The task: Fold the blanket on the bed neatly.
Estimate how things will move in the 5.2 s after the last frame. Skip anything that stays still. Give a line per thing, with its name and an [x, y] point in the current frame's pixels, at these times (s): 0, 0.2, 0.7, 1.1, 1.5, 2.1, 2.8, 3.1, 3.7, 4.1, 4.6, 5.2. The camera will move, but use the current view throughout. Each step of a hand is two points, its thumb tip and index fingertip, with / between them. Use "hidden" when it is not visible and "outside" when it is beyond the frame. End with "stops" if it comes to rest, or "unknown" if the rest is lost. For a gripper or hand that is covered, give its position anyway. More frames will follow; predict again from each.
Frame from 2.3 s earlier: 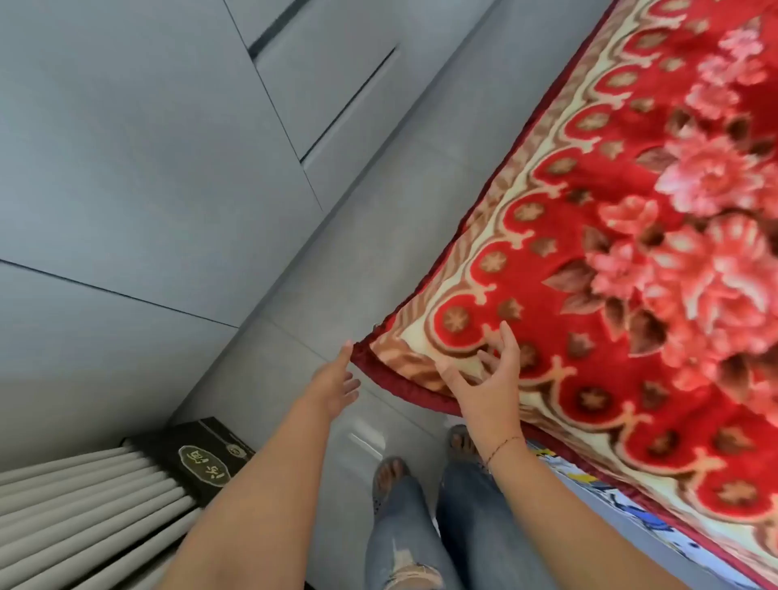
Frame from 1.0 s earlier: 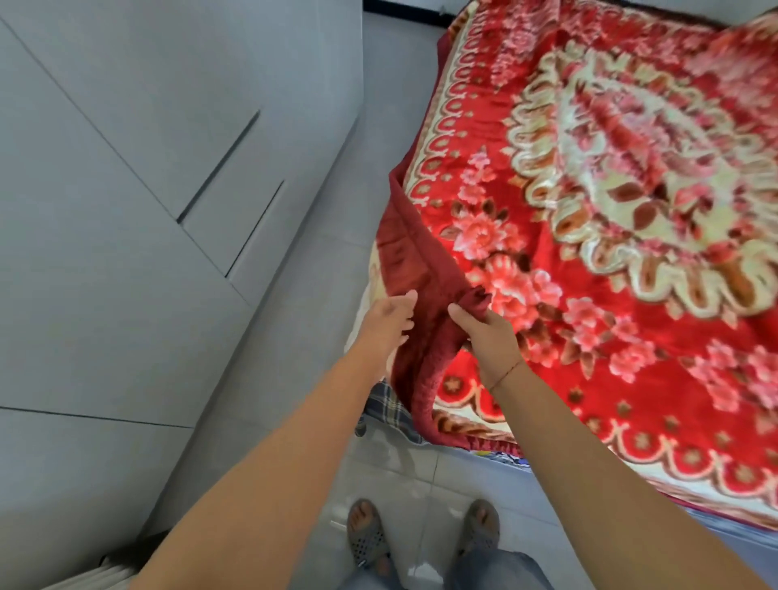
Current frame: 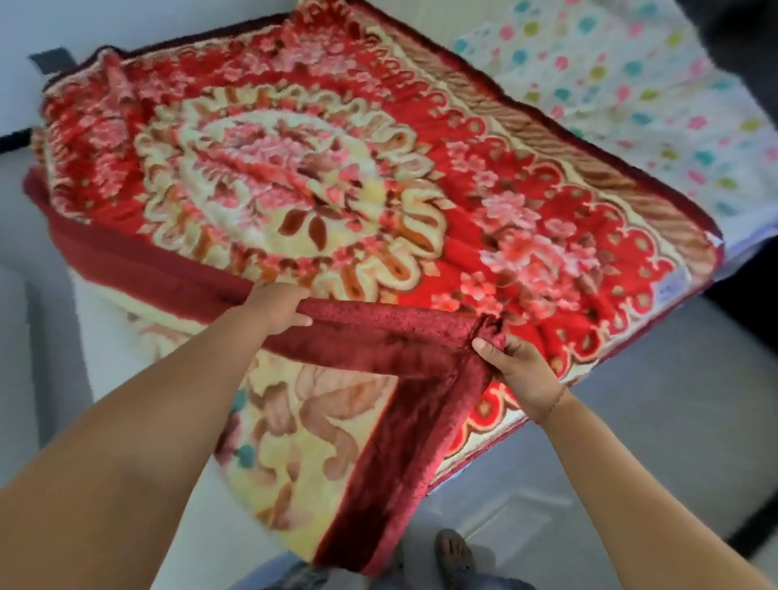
red and yellow floral blanket: [346, 249] [356, 238] [404, 239] [443, 256] [444, 267] [414, 243] [402, 230] [402, 230] [402, 230] [402, 230] [402, 230] [511, 257]
left hand: [316, 311]/[311, 295] [332, 276]/[328, 261] [466, 235]/[461, 229] [527, 252]/[522, 249] [538, 268]/[534, 263] [527, 252]/[518, 235] [350, 328]/[338, 294] [364, 328]/[349, 291] [573, 268]/[553, 237] [653, 222]/[639, 197] [682, 207]/[675, 189] [679, 208]/[675, 201]
right hand: [476, 343]/[470, 349] [521, 325]/[515, 335] [610, 354]/[612, 356] [631, 380]/[631, 377] [615, 382]/[615, 383] [604, 318]/[613, 322] [451, 322]/[484, 294] [463, 325]/[500, 297] [659, 289]/[694, 273] [733, 266]/[761, 262] [726, 245]/[739, 246] [716, 249]/[723, 252]

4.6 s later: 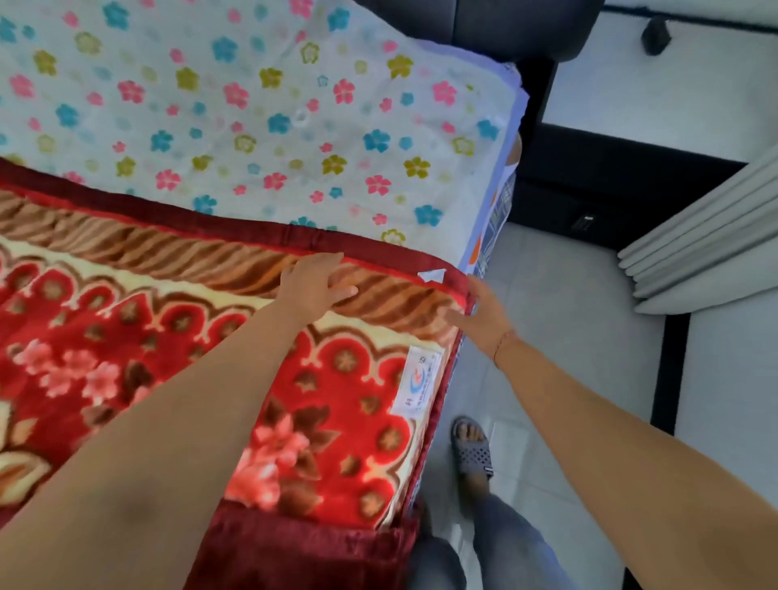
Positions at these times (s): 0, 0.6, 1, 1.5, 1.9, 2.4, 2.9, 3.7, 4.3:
red and yellow floral blanket: [243, 377] [271, 373] [178, 412] [70, 556] outside outside outside stops
left hand: [357, 283]/[342, 250] [367, 264]/[362, 250] [321, 358]/[319, 338] outside outside outside outside outside outside
right hand: [434, 310]/[457, 280] [439, 291]/[450, 283] [429, 392]/[432, 376] outside outside outside outside outside outside

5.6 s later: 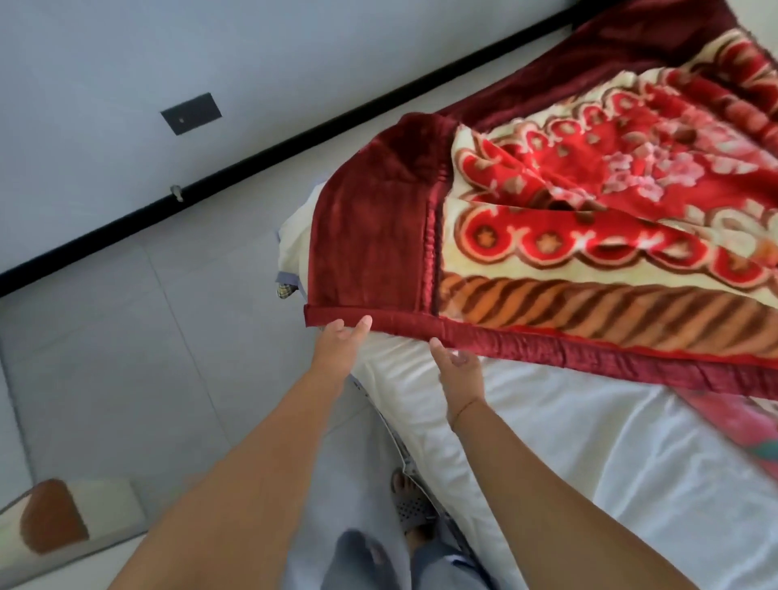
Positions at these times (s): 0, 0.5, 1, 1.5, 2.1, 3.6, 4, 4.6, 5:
red and yellow floral blanket: [596, 219] [582, 216] [621, 185] [630, 215] [644, 233] [589, 238] [584, 245] [594, 334] [603, 271]
left hand: [369, 315]/[351, 330] [332, 237]/[330, 243] [377, 29]/[378, 28] outside outside [527, 41]/[529, 48] [533, 50]/[534, 47] outside/[651, 16] outside
right hand: [429, 338]/[436, 352] [397, 252]/[399, 249] [454, 68]/[458, 70] [484, 16]/[498, 39] outside [368, 76]/[399, 90] [379, 102]/[381, 108] [589, 33]/[585, 38] [602, 29]/[600, 34]

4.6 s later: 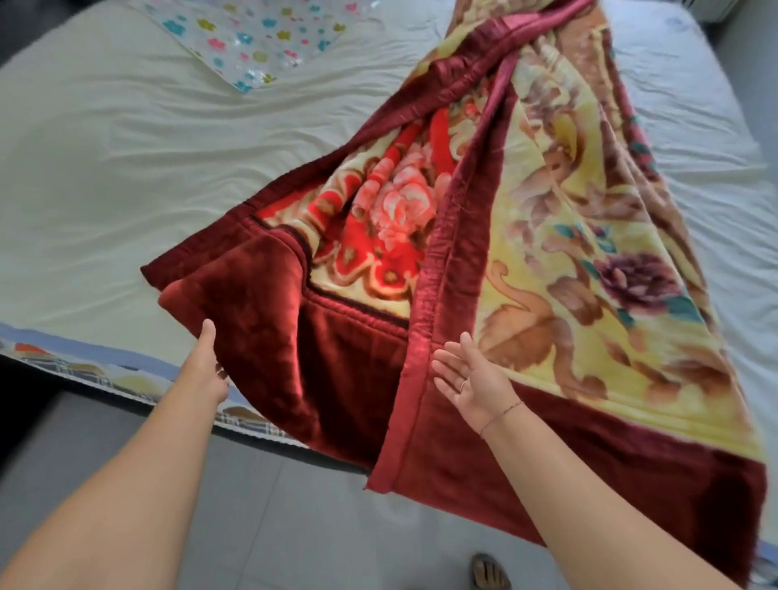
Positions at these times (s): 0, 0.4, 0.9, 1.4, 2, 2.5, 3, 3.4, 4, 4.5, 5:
red and yellow floral blanket: [498, 262] [508, 257] [530, 256] [529, 257] [532, 282] [529, 290] [519, 293] [545, 324] [526, 322] [538, 254] [538, 254]
left hand: [216, 316]/[229, 330] [328, 336]/[320, 305] [439, 503]/[441, 483] [361, 402]/[342, 391] [405, 478]/[353, 394] [390, 463]/[349, 393] [372, 434]/[370, 437] [426, 503]/[424, 498] [371, 476]/[372, 484] [488, 354]/[448, 353] outside/[747, 283]
right hand: [455, 334]/[438, 345] [480, 308]/[453, 318] [465, 290]/[470, 310] [470, 317]/[541, 332] [447, 331]/[493, 353] [487, 340]/[490, 357] [677, 384]/[650, 384] outside [742, 553]/[730, 549] [743, 434]/outside outside

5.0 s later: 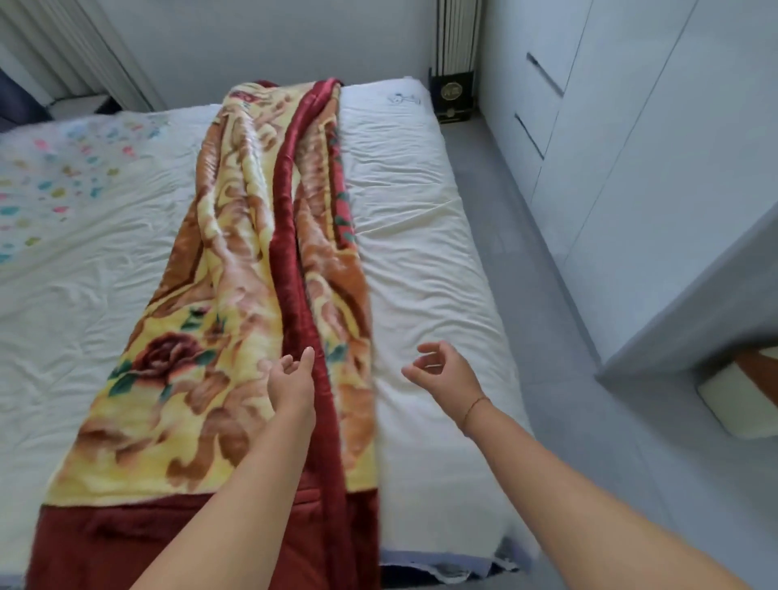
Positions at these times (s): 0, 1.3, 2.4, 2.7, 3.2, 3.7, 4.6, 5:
red and yellow floral blanket: [249, 316] [249, 316] [270, 226] [280, 217] [272, 230] [274, 238] [274, 236] [285, 197]
left hand: [314, 345]/[301, 354] [345, 131]/[345, 151] [263, 180]/[264, 194] [310, 178]/[308, 182] [302, 224]/[305, 226] [339, 235]/[341, 232] [316, 222]/[320, 231] [321, 164]/[323, 169]
right hand: [409, 362]/[422, 346] [392, 84]/[388, 88] [272, 148]/[276, 159] [310, 131]/[307, 127] [319, 140]/[319, 151] [332, 149]/[331, 146] [323, 144]/[325, 151] [319, 125]/[319, 128]

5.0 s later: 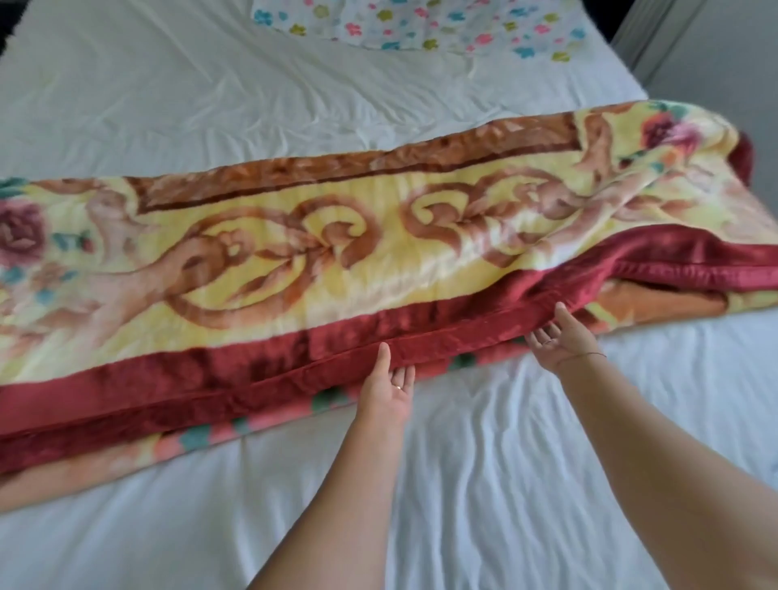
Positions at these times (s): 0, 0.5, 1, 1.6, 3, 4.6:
red and yellow floral blanket: [371, 280] [518, 244] [580, 240] [730, 207] [690, 172] outside
left hand: [399, 339]/[402, 342] [557, 297]/[552, 302] [597, 321]/[582, 335] [772, 271]/[751, 288] [777, 275]/[768, 295] outside
right hand: [556, 301]/[547, 303] [688, 250]/[667, 261] [760, 285]/[746, 291] outside [749, 120]/[723, 112] outside/[775, 10]

